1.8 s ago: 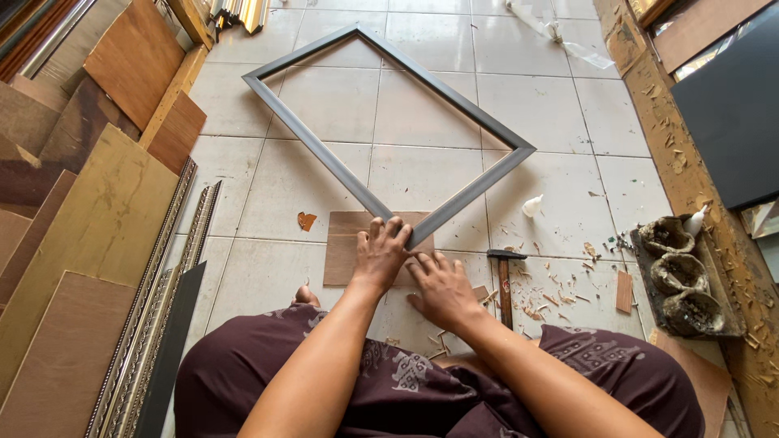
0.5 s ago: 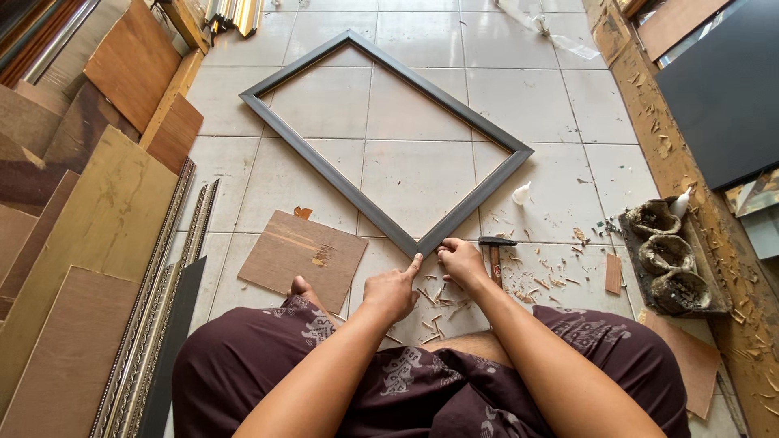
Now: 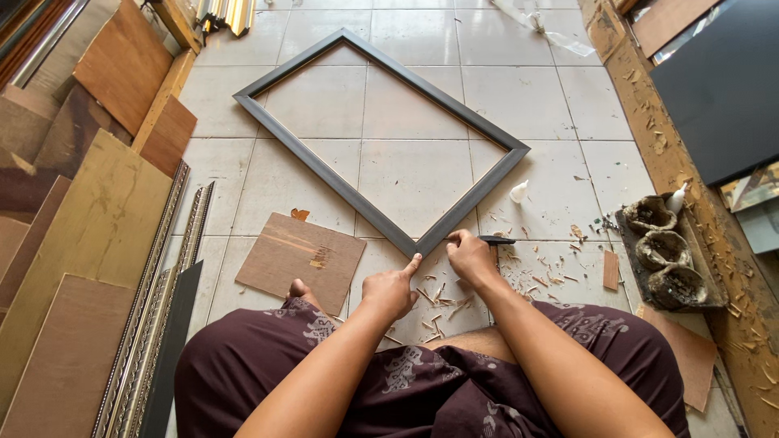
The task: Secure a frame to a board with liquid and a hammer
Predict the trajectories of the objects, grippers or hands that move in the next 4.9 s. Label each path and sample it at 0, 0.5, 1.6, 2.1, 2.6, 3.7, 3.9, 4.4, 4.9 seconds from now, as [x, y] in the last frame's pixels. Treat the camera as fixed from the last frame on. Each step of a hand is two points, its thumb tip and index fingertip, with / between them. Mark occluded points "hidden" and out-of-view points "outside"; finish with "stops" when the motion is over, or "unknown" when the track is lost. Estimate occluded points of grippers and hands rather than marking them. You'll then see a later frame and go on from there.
hammer with wooden handle: [494, 255] [494, 255] [494, 255] [494, 255] [494, 255] [488, 260] [460, 253] [445, 255] [446, 257]
left hand: [415, 295]/[417, 258] [434, 284]/[422, 240] [420, 282]/[417, 252] [435, 309]/[428, 276] [437, 308]/[429, 281] [440, 315]/[430, 281] [448, 314]/[429, 280] stops
right hand: [448, 248]/[445, 242] [612, 212]/[607, 215] [484, 179]/[482, 175] [422, 235]/[416, 229] [424, 241]/[415, 212] [477, 244]/[483, 247] [442, 239]/[441, 231] [433, 243]/[428, 229] [432, 247]/[428, 239]

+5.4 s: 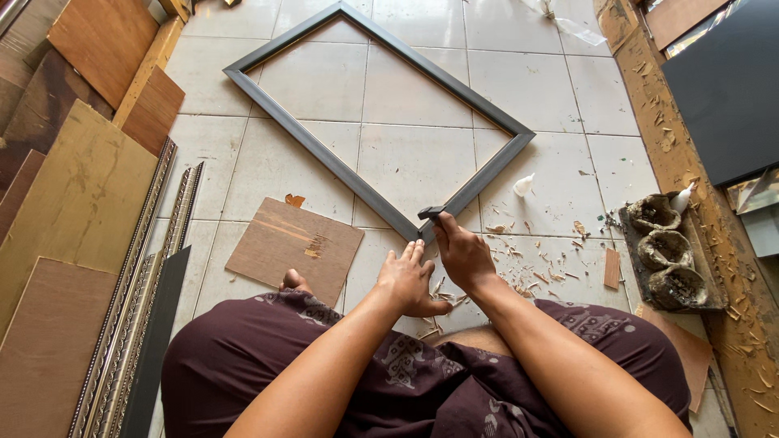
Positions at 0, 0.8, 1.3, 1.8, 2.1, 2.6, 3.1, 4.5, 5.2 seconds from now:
hammer with wooden handle: [455, 245] [452, 251] [453, 251] [465, 246] [468, 242] [452, 224] [444, 199] [438, 212] [441, 204]
left hand: [454, 307]/[429, 268] [453, 306]/[428, 266] [449, 309]/[427, 269] [426, 291]/[422, 241] [426, 291]/[416, 237] [430, 254]/[415, 207] [434, 232]/[417, 190] [425, 237]/[416, 198] [428, 235]/[417, 193]
right hand: [437, 228]/[434, 219] [431, 237]/[429, 233] [429, 238]/[429, 237] [440, 220]/[445, 233] [441, 222]/[445, 228] [434, 207]/[433, 208] [430, 190]/[426, 167] [417, 198]/[417, 180] [418, 193]/[415, 172]

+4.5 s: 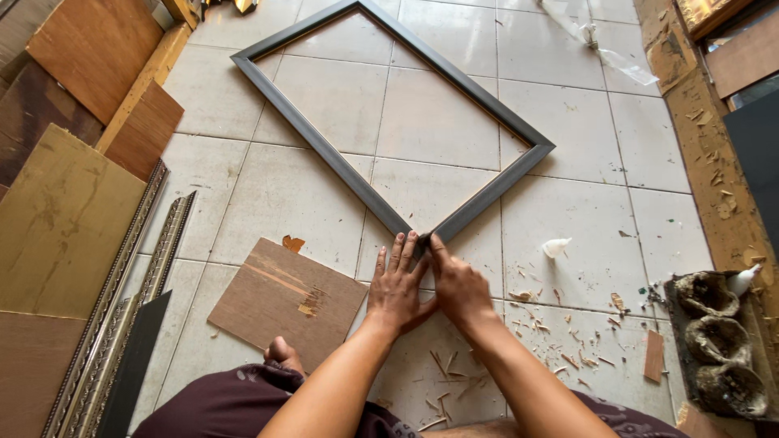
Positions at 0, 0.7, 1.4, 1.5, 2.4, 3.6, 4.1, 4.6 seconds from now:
hammer with wooden handle: [456, 280] [460, 272] [460, 276] [462, 273] [505, 270] stops
left hand: [439, 298]/[431, 251] [441, 297]/[432, 247] [441, 297]/[433, 248] [442, 299]/[434, 248] [439, 292]/[433, 253] [442, 293]/[433, 252] [439, 294]/[432, 255] [439, 294]/[424, 267]
right hand: [433, 257]/[433, 233] [435, 253]/[433, 226] [435, 255]/[435, 233] [436, 250]/[437, 229] [618, 276]/[615, 271] [476, 237]/[475, 233] [435, 246]/[431, 241] [427, 248]/[420, 239]

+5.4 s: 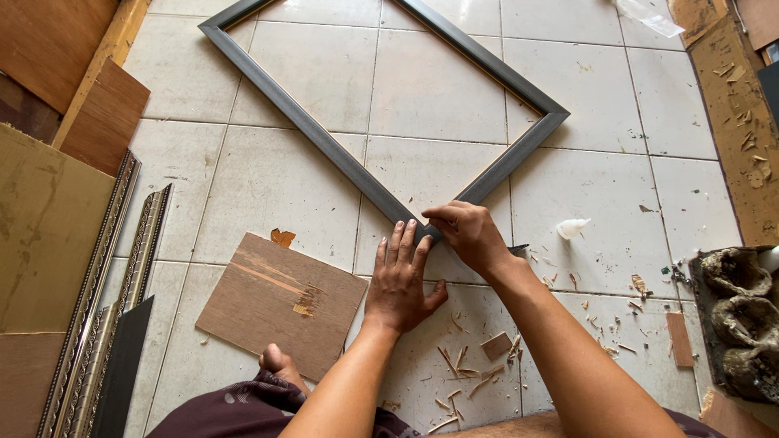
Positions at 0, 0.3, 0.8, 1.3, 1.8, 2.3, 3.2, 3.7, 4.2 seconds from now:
hammer with wooden handle: [517, 262] [517, 262] [517, 262] [517, 262] [517, 262] [517, 262] [531, 285] [482, 269] [483, 274]
right hand: [431, 219]/[424, 213] [430, 229]/[424, 225] [431, 228]/[430, 223] [430, 228]/[429, 223] [430, 229]/[429, 224] [430, 229]/[428, 223] [509, 277]/[518, 267] [458, 251]/[446, 216] [459, 255]/[436, 223]

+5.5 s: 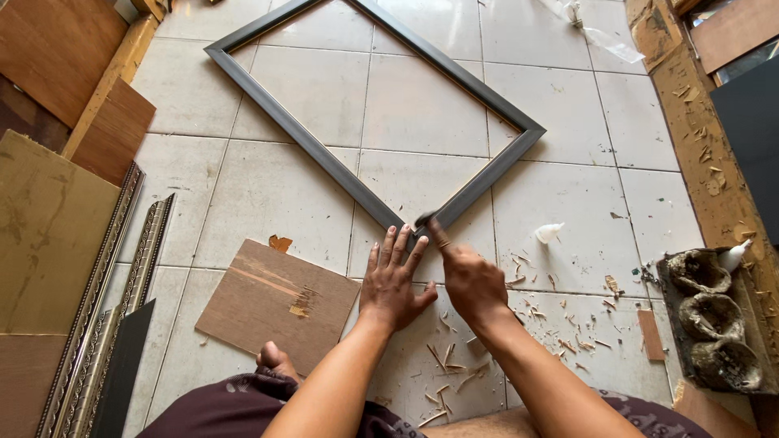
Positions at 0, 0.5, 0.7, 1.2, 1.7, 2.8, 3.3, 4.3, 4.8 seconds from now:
dark grey picture frame: [375, 105] [375, 105] [375, 105] [375, 105] [375, 105] [375, 105] [375, 105] [436, 98] [427, 106]
hammer with wooden handle: [467, 265] [466, 269] [467, 263] [466, 273] [470, 270] [468, 273] [492, 294] [461, 326] [461, 326]
left hand: [431, 289]/[425, 240] [430, 288]/[425, 241] [430, 289]/[425, 240] [431, 288]/[425, 241] [430, 288]/[426, 240] [431, 287]/[426, 242] [415, 260]/[404, 270] [311, 214]/[345, 180] [365, 204]/[343, 189]
right hand: [448, 255]/[432, 241] [449, 259]/[427, 241] [452, 255]/[427, 218] [455, 263]/[424, 232] [458, 262]/[424, 228] [453, 261]/[424, 229] [450, 279]/[467, 299] [561, 186]/[534, 184] [465, 226]/[461, 232]

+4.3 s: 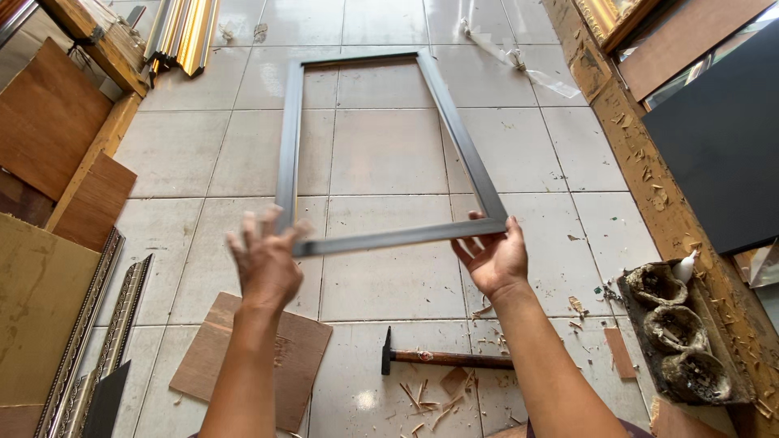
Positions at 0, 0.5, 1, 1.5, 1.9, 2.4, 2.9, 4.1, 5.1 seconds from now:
dark grey picture frame: [382, 148] [380, 155] [403, 159] stops
left hand: [275, 263]/[307, 229] [331, 248]/[311, 236] [386, 290]/[369, 263] [407, 316]/[398, 280] [404, 313]/[400, 279] [406, 317]/[397, 279] [407, 316]/[398, 278] [403, 313]/[381, 302] [402, 310]/[381, 299]
right hand: [509, 216]/[485, 216] [426, 261]/[424, 267] [397, 279]/[392, 298] [411, 287]/[414, 309] [507, 258]/[509, 268] [605, 314]/[601, 309] [587, 314]/[586, 312] [391, 278]/[388, 275] [384, 265]/[382, 265]

